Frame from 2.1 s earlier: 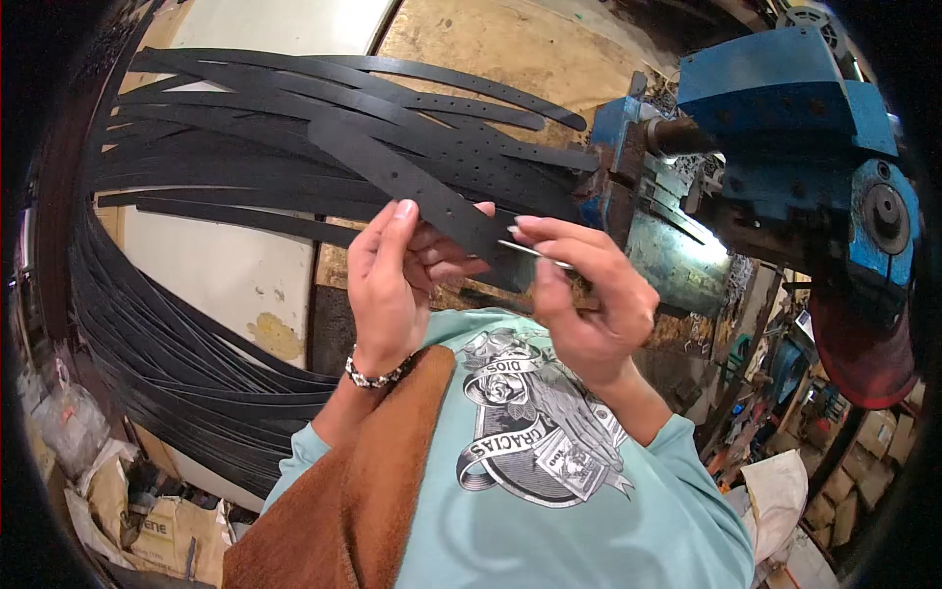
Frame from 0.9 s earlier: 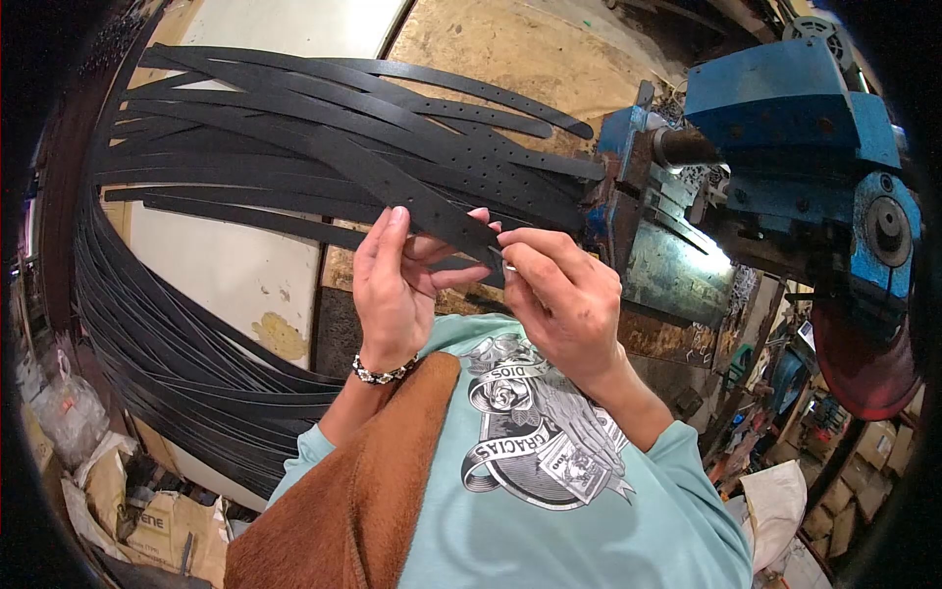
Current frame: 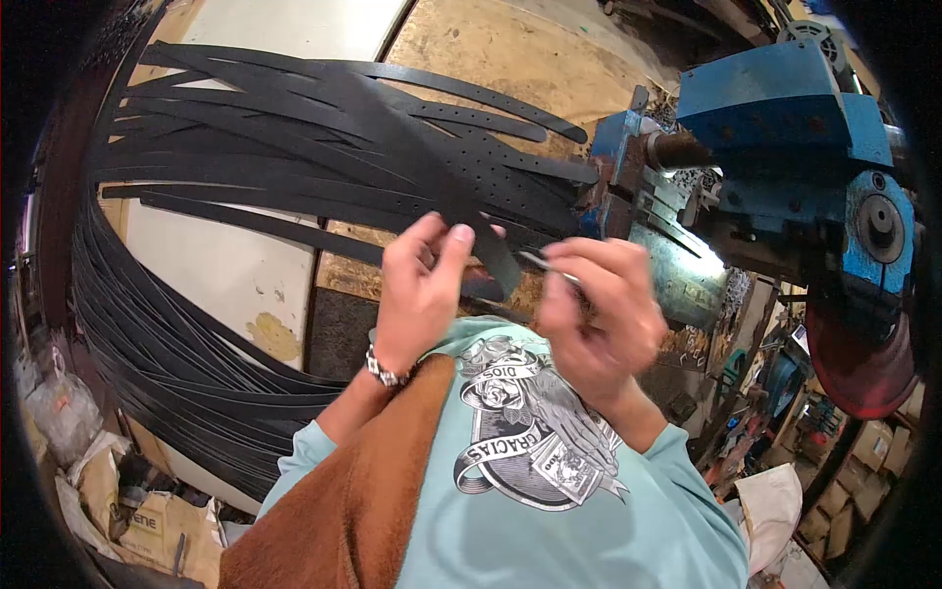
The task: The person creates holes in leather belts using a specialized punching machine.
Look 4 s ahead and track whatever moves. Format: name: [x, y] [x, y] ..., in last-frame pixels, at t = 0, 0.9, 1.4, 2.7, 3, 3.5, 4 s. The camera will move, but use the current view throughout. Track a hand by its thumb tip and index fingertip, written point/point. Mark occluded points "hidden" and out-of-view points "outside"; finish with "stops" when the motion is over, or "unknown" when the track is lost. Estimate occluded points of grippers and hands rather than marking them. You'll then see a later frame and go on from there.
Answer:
black leather belt strap with punched holes: [478, 239] [465, 219] [451, 220] [473, 251] [483, 253] [450, 215] [465, 207]
thin metal pin tool: [542, 264] [510, 255] [505, 270] hidden [524, 271] hidden hidden
left hand: [467, 232]/[484, 226] [470, 236]/[482, 265] [483, 248]/[479, 278] [438, 226]/[457, 229] [456, 233]/[479, 253] [480, 249]/[465, 275] [499, 239]/[479, 273]
right hand: [547, 280]/[557, 264] [514, 271]/[519, 250] [505, 275]/[511, 253] [566, 305]/[566, 289] [531, 284]/[532, 264] [505, 297]/[515, 270] [507, 289]/[519, 279]

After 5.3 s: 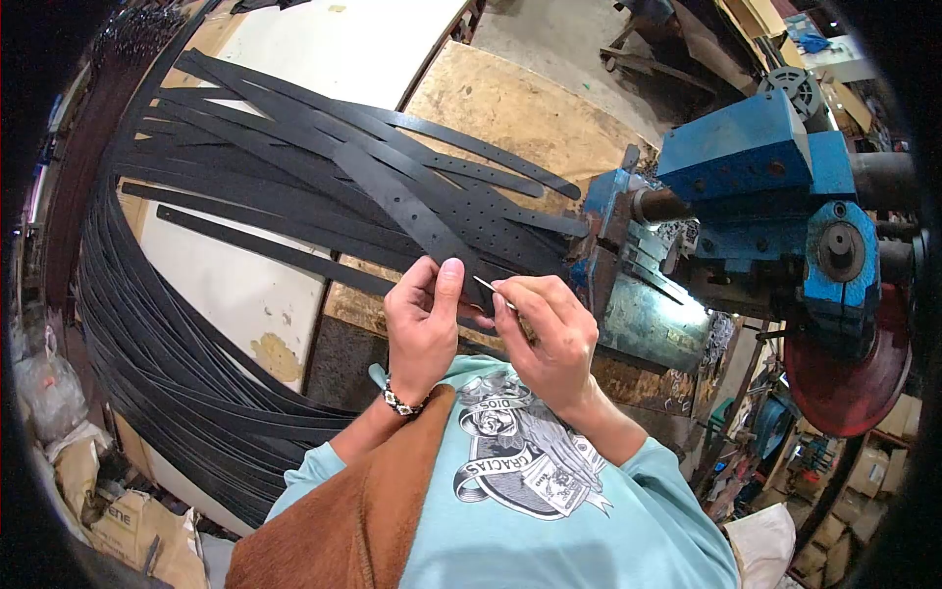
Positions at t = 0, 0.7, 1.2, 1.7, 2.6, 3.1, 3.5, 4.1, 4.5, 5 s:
black leather belt strap with punched holes: [449, 250] [459, 269] [448, 318] [419, 303] [460, 318] stops
thin metal pin tool: [493, 290] [523, 279] [596, 353] [624, 383] hidden hidden hidden hidden hidden hidden
black leather belt strap with punched holes: hidden hidden hidden hidden [370, 246] [329, 282] [330, 290] [523, 475] [646, 554] [624, 567]
left hand: [457, 257]/[464, 293] [426, 248]/[450, 249] [582, 417]/[613, 395] [502, 346]/[519, 327] [410, 255]/[411, 243] [370, 298]/[366, 298] [331, 290]/[372, 282] [182, 369]/[188, 286] outside outside/[665, 579]
right hand: [498, 304]/[503, 287] [535, 286]/[538, 274] [756, 371]/[751, 358] [635, 384]/[627, 385] [596, 363]/[588, 373] [490, 320]/[478, 311] [495, 364]/[484, 354] [624, 491]/[618, 476] [671, 526]/[676, 518] outside

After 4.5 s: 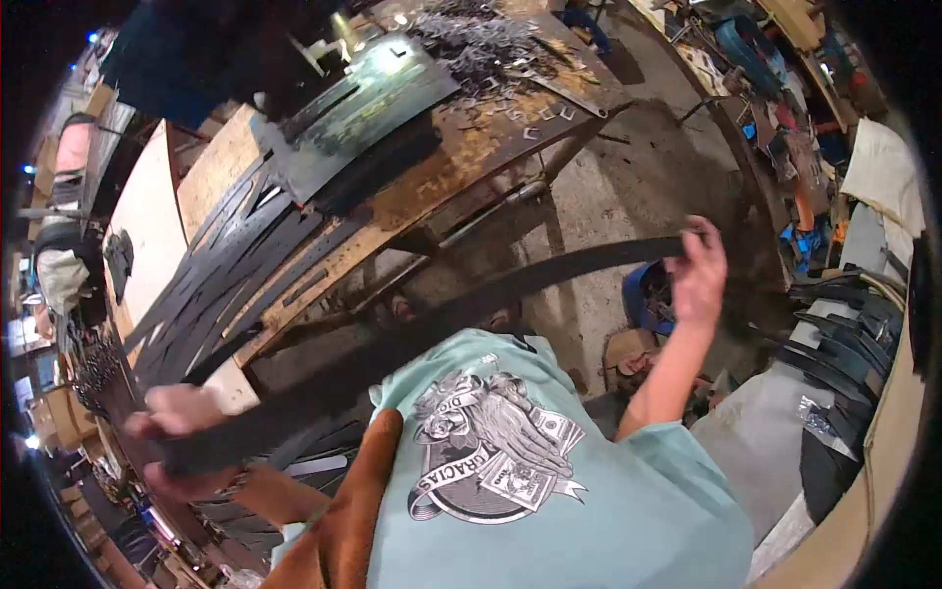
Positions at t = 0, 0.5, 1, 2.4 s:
black leather belt strap with punched holes: [427, 330] [682, 357] [698, 171] outside
left hand: [158, 491]/[143, 416] [718, 379]/[747, 328] [727, 264]/[715, 270] outside
right hand: [692, 235]/[691, 218] [869, 322]/[865, 310] unknown

